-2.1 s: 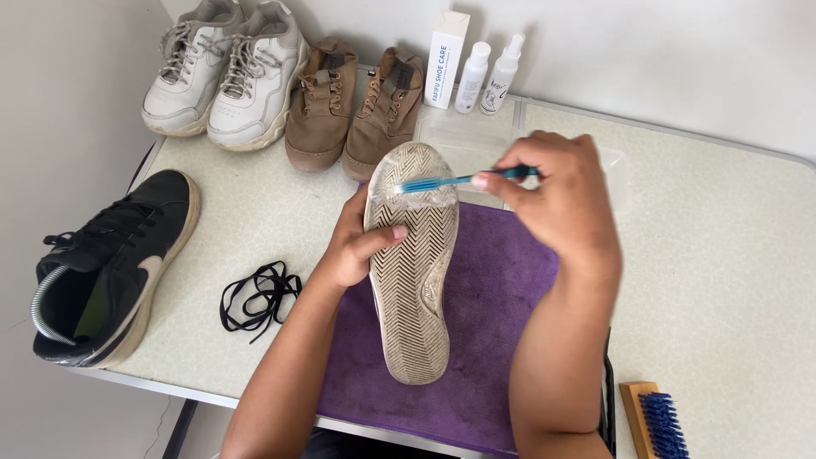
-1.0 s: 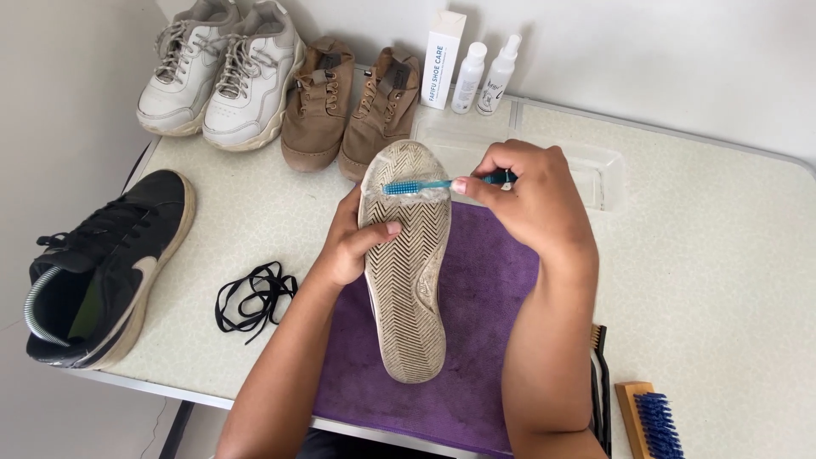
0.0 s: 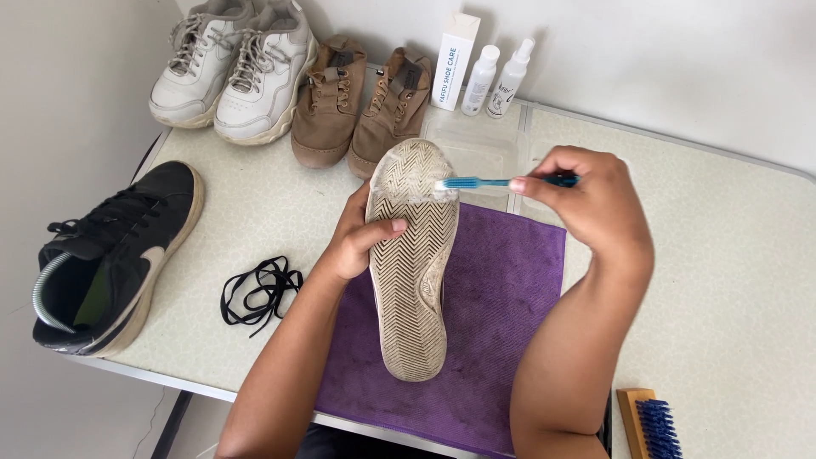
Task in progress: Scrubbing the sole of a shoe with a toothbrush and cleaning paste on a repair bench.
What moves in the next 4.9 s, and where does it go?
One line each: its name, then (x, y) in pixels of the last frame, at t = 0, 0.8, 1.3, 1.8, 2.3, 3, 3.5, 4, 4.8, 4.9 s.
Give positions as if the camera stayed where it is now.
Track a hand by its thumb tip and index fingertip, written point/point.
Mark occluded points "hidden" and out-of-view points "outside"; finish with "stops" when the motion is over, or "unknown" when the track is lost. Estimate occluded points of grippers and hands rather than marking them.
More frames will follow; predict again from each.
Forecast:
blue toothbrush: (507, 182) (512, 179) (506, 174) (468, 173) (476, 176) (465, 170) (501, 154) (490, 154) (489, 160) (459, 182)
right hand: (510, 190)/(526, 186) (510, 185)/(527, 179) (501, 176)/(520, 179) (474, 174)/(498, 178) (482, 179)/(502, 180) (476, 167)/(493, 173) (501, 157)/(521, 160) (492, 156)/(514, 156) (493, 159)/(513, 159) (469, 174)/(491, 170)

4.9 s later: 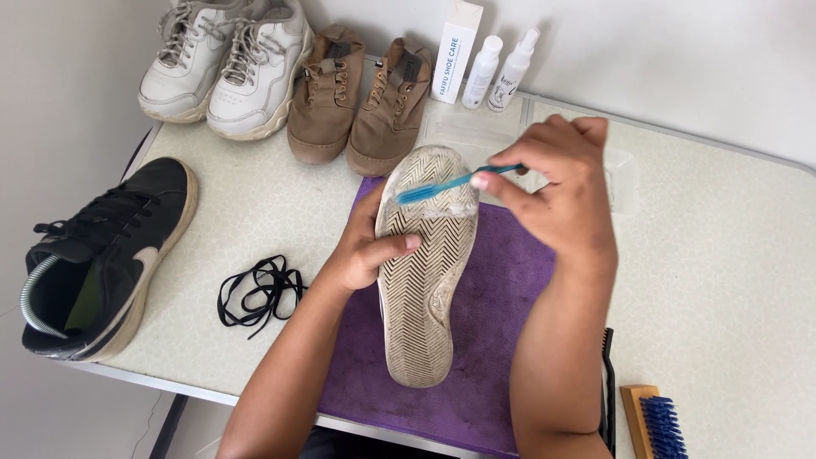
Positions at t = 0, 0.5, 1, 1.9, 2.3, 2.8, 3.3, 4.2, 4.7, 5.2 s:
blue toothbrush: (464, 180) (492, 161) (521, 176) (507, 184) (489, 175) (447, 170) (487, 157) (502, 152) (486, 172) (477, 185)
right hand: (475, 172)/(498, 167) (499, 163)/(522, 161) (522, 180)/(539, 178) (505, 182)/(524, 176) (491, 173)/(513, 166) (458, 174)/(480, 167) (487, 160)/(514, 157) (499, 155)/(526, 152) (489, 176)/(512, 169) (491, 185)/(510, 177)

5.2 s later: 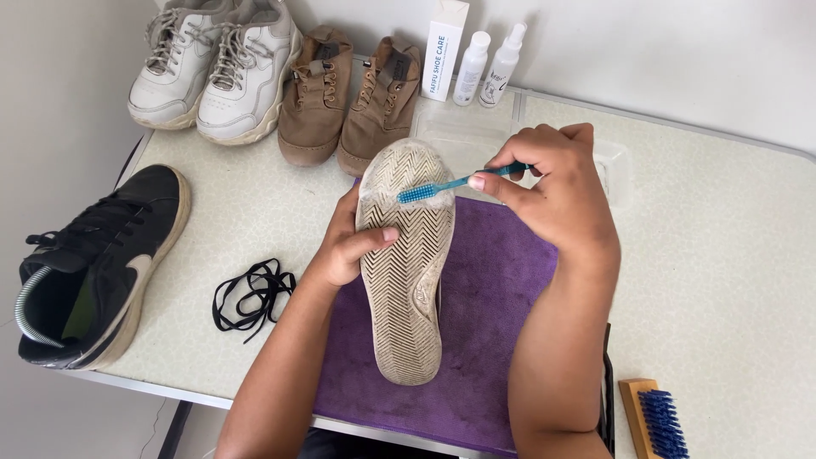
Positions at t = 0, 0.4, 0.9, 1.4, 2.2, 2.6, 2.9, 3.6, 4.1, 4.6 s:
blue toothbrush: (464, 181) (488, 170) (409, 194) (418, 187) (448, 188) (442, 179) (462, 168) (454, 171) (423, 191) (452, 172)
right hand: (478, 180)/(496, 172) (487, 177)/(506, 170) (433, 190)/(453, 180) (441, 184)/(457, 177) (460, 189)/(478, 180) (452, 181)/(474, 173) (464, 174)/(486, 167) (456, 174)/(478, 167) (444, 188)/(461, 176) (456, 176)/(477, 169)

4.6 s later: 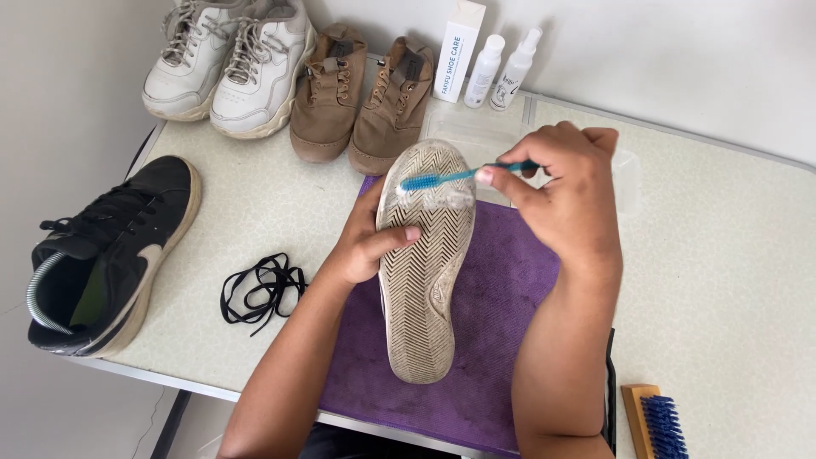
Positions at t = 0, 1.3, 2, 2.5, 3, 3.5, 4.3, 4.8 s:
sneaker with beige herringbone sole: (422, 261) (422, 260) (425, 261) (423, 260) (416, 264) (397, 270) (391, 279) (397, 296)
blue toothbrush: (471, 173) (440, 185) (473, 164) (480, 162) (484, 146) (489, 153) (470, 177) (508, 224)
left hand: (418, 233)/(426, 176) (416, 229)/(424, 180) (420, 231)/(428, 179) (417, 233)/(428, 179) (411, 229)/(423, 179) (393, 221)/(404, 179) (401, 222)/(416, 199) (423, 245)/(445, 215)
right hand: (474, 177)/(496, 171) (458, 186)/(476, 177) (478, 170)/(500, 162) (487, 162)/(507, 160) (487, 149)/(509, 150) (492, 158)/(509, 157) (476, 181)/(487, 185) (513, 227)/(517, 233)

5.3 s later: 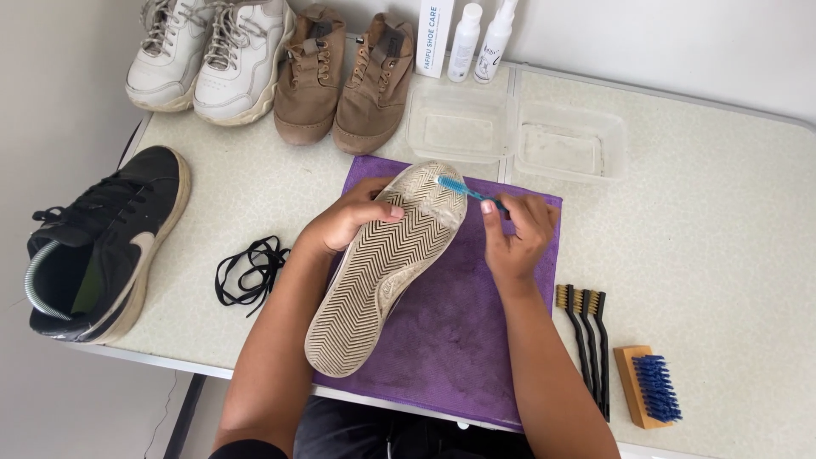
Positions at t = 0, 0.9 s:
blue toothbrush: (478, 196) (492, 186)

